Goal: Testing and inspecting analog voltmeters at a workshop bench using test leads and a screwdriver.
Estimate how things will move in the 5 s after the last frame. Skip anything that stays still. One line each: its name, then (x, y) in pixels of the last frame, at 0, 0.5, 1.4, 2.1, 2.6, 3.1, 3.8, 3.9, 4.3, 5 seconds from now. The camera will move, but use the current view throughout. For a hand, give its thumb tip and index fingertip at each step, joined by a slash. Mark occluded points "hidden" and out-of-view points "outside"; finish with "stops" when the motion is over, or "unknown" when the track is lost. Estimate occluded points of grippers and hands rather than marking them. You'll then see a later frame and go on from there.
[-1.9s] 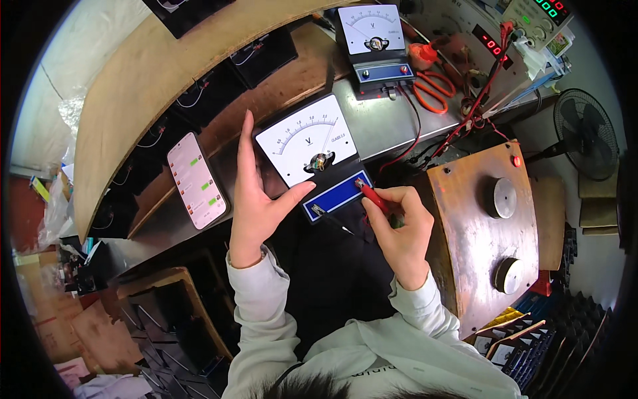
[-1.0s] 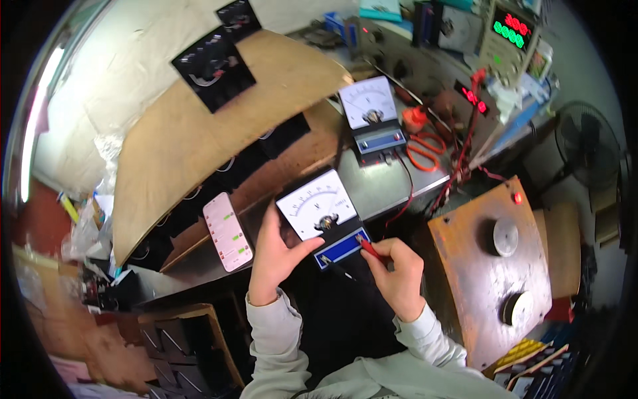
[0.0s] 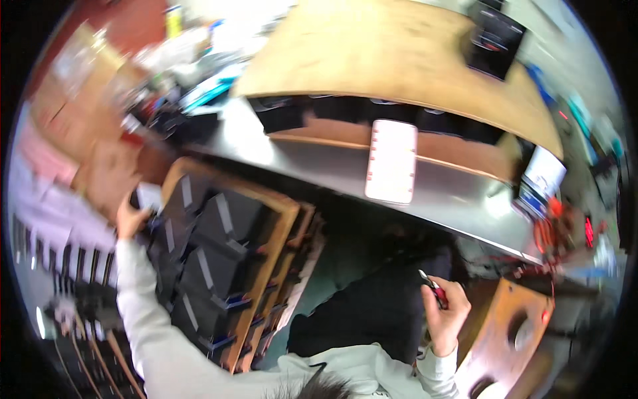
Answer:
analog voltmeter with blue terminal panel: (150, 202) (144, 219) hidden hidden hidden hidden hidden hidden (161, 222) (161, 222)
analog voltmeter with blue terminal panel: (492, 5) (492, 5) (492, 5) (492, 5) (488, 9) (488, 11) (482, 11) (466, 8) outside (482, 209)
red alligator clip lead: (440, 295) hidden hidden hidden hidden hidden hidden hidden hidden (462, 322)
black alligator clip lead: (429, 282) (423, 228) (384, 217) (379, 223) hidden hidden hidden (465, 270) (481, 294) (461, 311)
left hand: (141, 214)/(131, 191) (148, 220)/(132, 211) (508, 54)/(512, 10) (447, 4)/outside (475, 3)/outside outside outside outside outside (437, 245)/(450, 232)
right hand: (426, 288)/(433, 281) (410, 234)/(420, 226) (379, 224)/(389, 207) (373, 231)/(384, 222) (374, 236)/(380, 212) (367, 232)/(377, 212) (425, 267)/(435, 261) (442, 276)/(450, 268) (469, 294)/(472, 293) (450, 311)/(458, 315)

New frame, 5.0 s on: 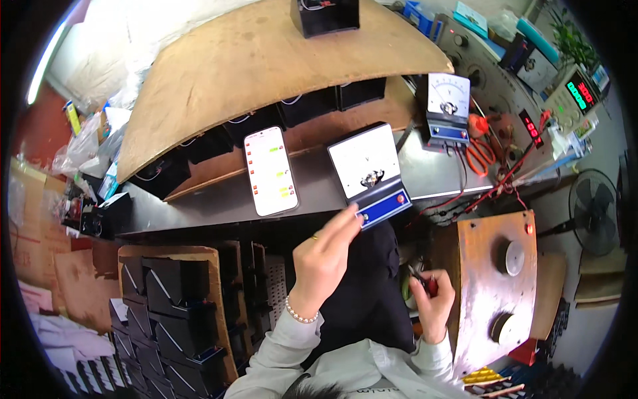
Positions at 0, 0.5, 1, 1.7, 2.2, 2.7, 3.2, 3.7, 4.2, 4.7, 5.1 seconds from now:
analog voltmeter with blue terminal panel: (370, 175) (379, 184) (383, 184) (387, 185) (388, 182) (393, 191) (409, 192) (392, 188) (394, 187) (398, 190) (400, 187)
red alligator clip lead: (427, 285) (413, 268) (395, 245) (433, 239) (417, 230) (420, 233) stops
black alligator clip lead: (418, 277) (378, 241) (379, 236) (381, 243) stops
left hand: (347, 230)/(350, 213) (365, 204)/(340, 131) (367, 206)/(339, 137) (369, 207)/(344, 138) (367, 204)/(343, 134) (366, 212)/(340, 145) (362, 205)/(374, 161) (372, 202)/(370, 154) (394, 162)/(362, 151) (401, 158)/(360, 147) (398, 152)/(358, 144)
right hand: (410, 280)/(421, 279) (370, 245)/(386, 246) (372, 240)/(382, 237) (424, 241)/(435, 233) (407, 235)/(417, 229) (408, 220)/(421, 212) (420, 210)/(436, 180) (399, 187)/(403, 142) (406, 184)/(406, 137) (400, 190)/(408, 136) (400, 231)/(422, 177)

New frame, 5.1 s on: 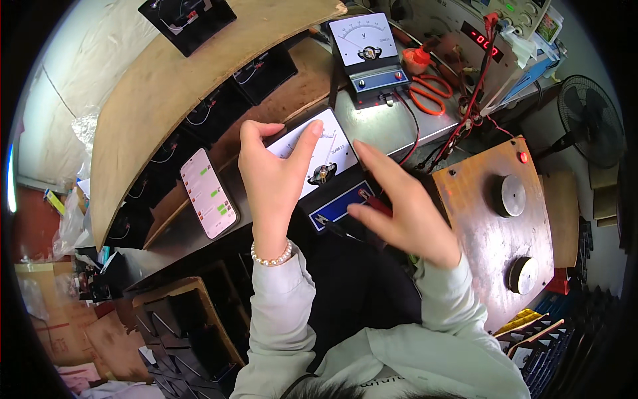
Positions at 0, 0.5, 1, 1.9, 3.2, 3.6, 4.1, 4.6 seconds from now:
analog voltmeter with blue terminal panel: (318, 168) (322, 160) (316, 168) (539, 267) (508, 233) (299, 186) stops
dark metal tweezers: (333, 94) (333, 94) (333, 94) (333, 94) (333, 94) (333, 94) (338, 104) (345, 138)
left hand: (319, 124)/(278, 132) (315, 131)/(281, 134) (309, 121)/(276, 138) (361, 232)/(349, 201) (354, 261)/(331, 221) (299, 207)/(242, 157) (299, 207)/(271, 148) (296, 210)/(270, 151)
right hand: (355, 210)/(358, 142) (317, 212)/(353, 144) (313, 212)/(345, 144) (521, 265)/(544, 281) (474, 253)/(526, 236) (326, 169)/(346, 144) (357, 113)/(358, 103) (369, 145)/(365, 140)

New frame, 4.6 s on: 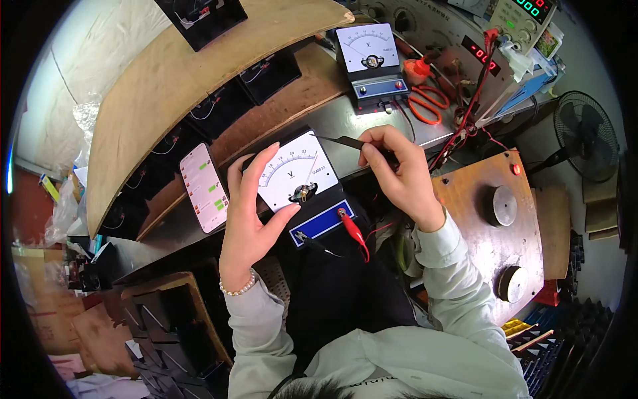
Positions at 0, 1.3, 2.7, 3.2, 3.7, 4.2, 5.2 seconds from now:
dark metal tweezers: (346, 142) (348, 175) (335, 117) (342, 123) (333, 128) (366, 124) (348, 172)
left hand: (294, 209)/(272, 149) (293, 207)/(272, 145) (295, 194)/(295, 153) (308, 199)/(300, 150) (301, 215)/(288, 162) (299, 219)/(285, 162) (299, 219)/(285, 162)
right hand: (368, 150)/(364, 145) (357, 184)/(360, 178) (333, 195)/(329, 166) (354, 126)/(351, 113) (343, 137)/(344, 121) (370, 145)/(372, 139) (365, 179)/(366, 173)

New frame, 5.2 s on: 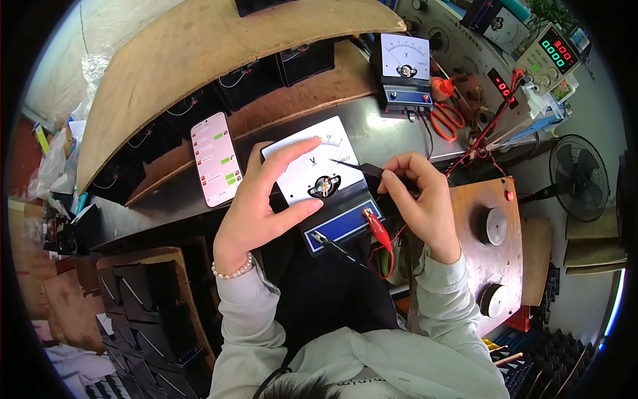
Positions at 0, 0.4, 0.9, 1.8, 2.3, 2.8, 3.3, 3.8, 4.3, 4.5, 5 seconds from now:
analog voltmeter with blue terminal panel: (320, 182) (321, 179) (342, 185) (508, 293) (507, 293) (509, 294) (514, 217) (461, 197) (334, 164) stops
red alligator clip lead: (378, 228) (378, 228) (378, 228) (378, 228) (378, 228) (378, 228) (378, 228) (378, 228) (378, 228) (389, 210) (386, 212)
dark metal tweezers: (363, 169) (395, 140) (385, 121) stops
left hand: (317, 206)/(315, 145) (318, 203)/(317, 144) (335, 216)/(343, 166) (386, 294)/(404, 270) (381, 309)/(402, 287) (367, 304)/(364, 299) (360, 297)/(371, 275) (364, 262)/(349, 220) (333, 193)/(284, 122) (330, 193)/(287, 115) (330, 189)/(288, 111)
right hand: (386, 177)/(386, 172) (409, 151)/(411, 146) (327, 235)/(385, 175) (490, 286)/(512, 312) (489, 287)/(510, 312) (491, 287)/(513, 311) (493, 217)/(509, 222) (427, 219)/(482, 195) (365, 214)/(390, 184) (364, 222)/(385, 210) (363, 226)/(380, 217)

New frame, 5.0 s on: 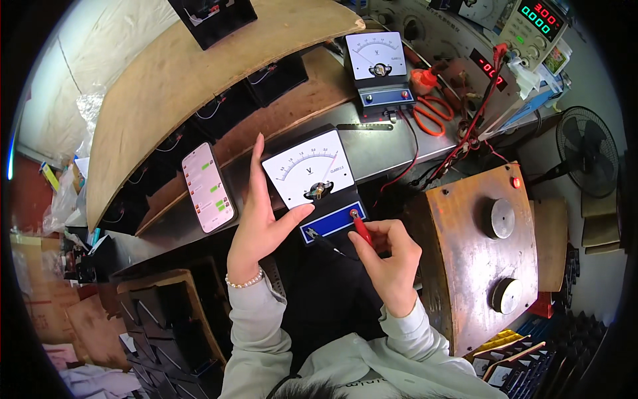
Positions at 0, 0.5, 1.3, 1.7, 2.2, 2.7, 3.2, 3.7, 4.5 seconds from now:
analog voltmeter with blue terminal panel: (314, 183) (341, 203) (511, 261) (318, 183) (316, 181) (320, 210) (353, 234) (355, 241) (352, 244)
red alligator clip lead: (361, 228) hidden hidden hidden (359, 227) (355, 277) (357, 288) (354, 297) (344, 302)
black alligator clip lead: (324, 242) (324, 242) (324, 242) (324, 242) (324, 242) (308, 284) (319, 296) (315, 302) (310, 304)
left hand: (312, 206)/(260, 136) (341, 240)/(300, 172) (339, 274)/(341, 251) (317, 211)/(266, 147) (305, 204)/(263, 137) (305, 233)/(272, 156) (331, 254)/(350, 220) (332, 260)/(330, 205) (327, 263)/(355, 229)
right hand: (352, 239)/(368, 228) (326, 249)/(386, 189) (481, 273)/(526, 268) (321, 234)/(366, 167) (363, 221)/(376, 196) (377, 256)/(376, 268) (395, 290)/(399, 302) (391, 308)/(395, 312) (378, 313)/(386, 317)

